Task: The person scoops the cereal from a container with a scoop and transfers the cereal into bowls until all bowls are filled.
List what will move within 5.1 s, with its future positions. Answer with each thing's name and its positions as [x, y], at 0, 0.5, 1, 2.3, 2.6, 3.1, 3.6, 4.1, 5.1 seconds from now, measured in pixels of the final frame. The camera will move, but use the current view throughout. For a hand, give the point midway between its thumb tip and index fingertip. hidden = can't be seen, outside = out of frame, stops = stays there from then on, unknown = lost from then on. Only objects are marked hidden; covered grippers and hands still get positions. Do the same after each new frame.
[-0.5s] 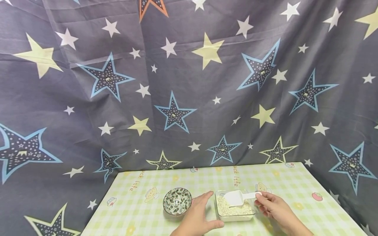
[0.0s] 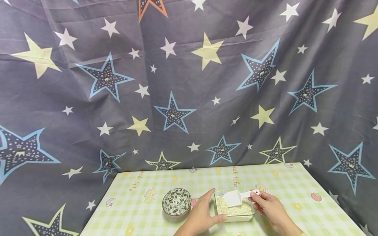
white plastic scoop: [238, 197] [243, 193] [247, 192] [246, 197] [247, 195] [247, 192] [247, 191] [245, 191] [227, 185]
left hand: [216, 200] [215, 202] [216, 201] [215, 200] [215, 200] [216, 201] [209, 197] [169, 191] [170, 200]
right hand: [243, 193] [250, 184] [249, 181] [253, 189] [255, 190] [256, 190] [256, 186] [253, 183] [236, 176]

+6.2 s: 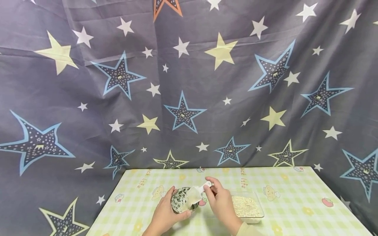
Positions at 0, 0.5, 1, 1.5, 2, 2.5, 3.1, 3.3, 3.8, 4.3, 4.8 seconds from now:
white plastic scoop: [197, 193] [197, 192] [225, 181] [261, 190] [256, 197] [255, 195] [255, 197] [255, 198] [252, 200] [255, 199] [254, 196]
left hand: [178, 197] [178, 196] [177, 196] [179, 196] [212, 200] [224, 200] stops
right hand: [200, 181] [197, 184] [232, 172] [266, 178] [254, 185] [255, 184] [258, 184] [259, 186] [257, 190] [262, 191] [263, 192]

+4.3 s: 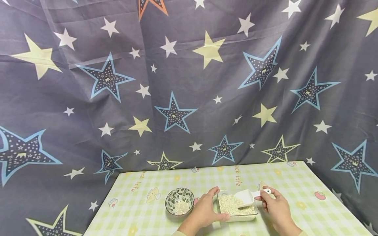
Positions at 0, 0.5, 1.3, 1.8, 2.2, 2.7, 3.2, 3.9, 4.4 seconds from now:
white plastic scoop: [249, 197] [248, 193] [246, 188] [227, 183] [208, 184] [194, 187] [192, 187] [188, 188] [188, 187]
left hand: [218, 200] [219, 200] [197, 192] [174, 197] stops
right hand: [255, 188] [257, 189] [254, 183] [234, 177] [215, 177] [201, 176] [196, 175] [189, 180] [189, 178]

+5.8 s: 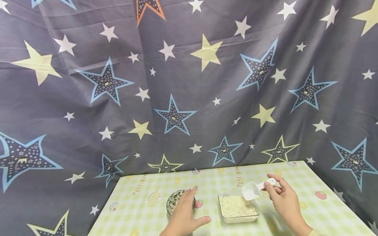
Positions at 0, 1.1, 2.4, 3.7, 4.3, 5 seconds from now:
white plastic scoop: [255, 189] [251, 196] [251, 201] [249, 191] [239, 186] [202, 183]
left hand: [198, 200] [219, 201] [219, 201] [219, 200] [183, 193] [175, 199]
right hand: [260, 176] [249, 181] [257, 192] [257, 187] [246, 181] [209, 176]

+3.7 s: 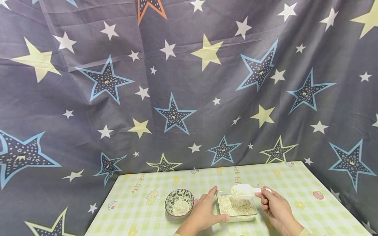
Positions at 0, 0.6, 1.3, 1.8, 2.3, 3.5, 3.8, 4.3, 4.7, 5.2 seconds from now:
white plastic scoop: [247, 191] [238, 185] [201, 182] [189, 189] [188, 189] [226, 178] [248, 180] [253, 186] [250, 188] [247, 191]
left hand: [217, 199] [182, 193] [174, 198] [174, 199] [175, 199] [175, 199] [174, 199] [194, 198] [217, 203] [217, 201]
right hand: [255, 187] [245, 180] [208, 175] [194, 176] [188, 180] [234, 169] [255, 172] [260, 176] [255, 176] [249, 178]

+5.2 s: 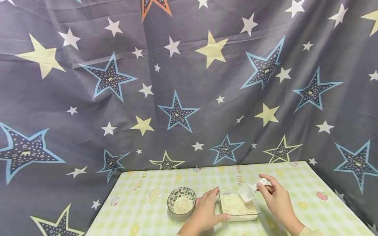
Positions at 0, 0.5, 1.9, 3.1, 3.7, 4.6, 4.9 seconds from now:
white plastic scoop: [250, 190] [248, 192] [249, 196] [249, 190] [246, 185] [209, 182] [197, 186]
left hand: [219, 200] [219, 199] [220, 199] [221, 200] [186, 191] [176, 196] [176, 196]
right hand: [252, 178] [249, 178] [256, 187] [258, 186] [255, 179] [216, 175] [204, 176]

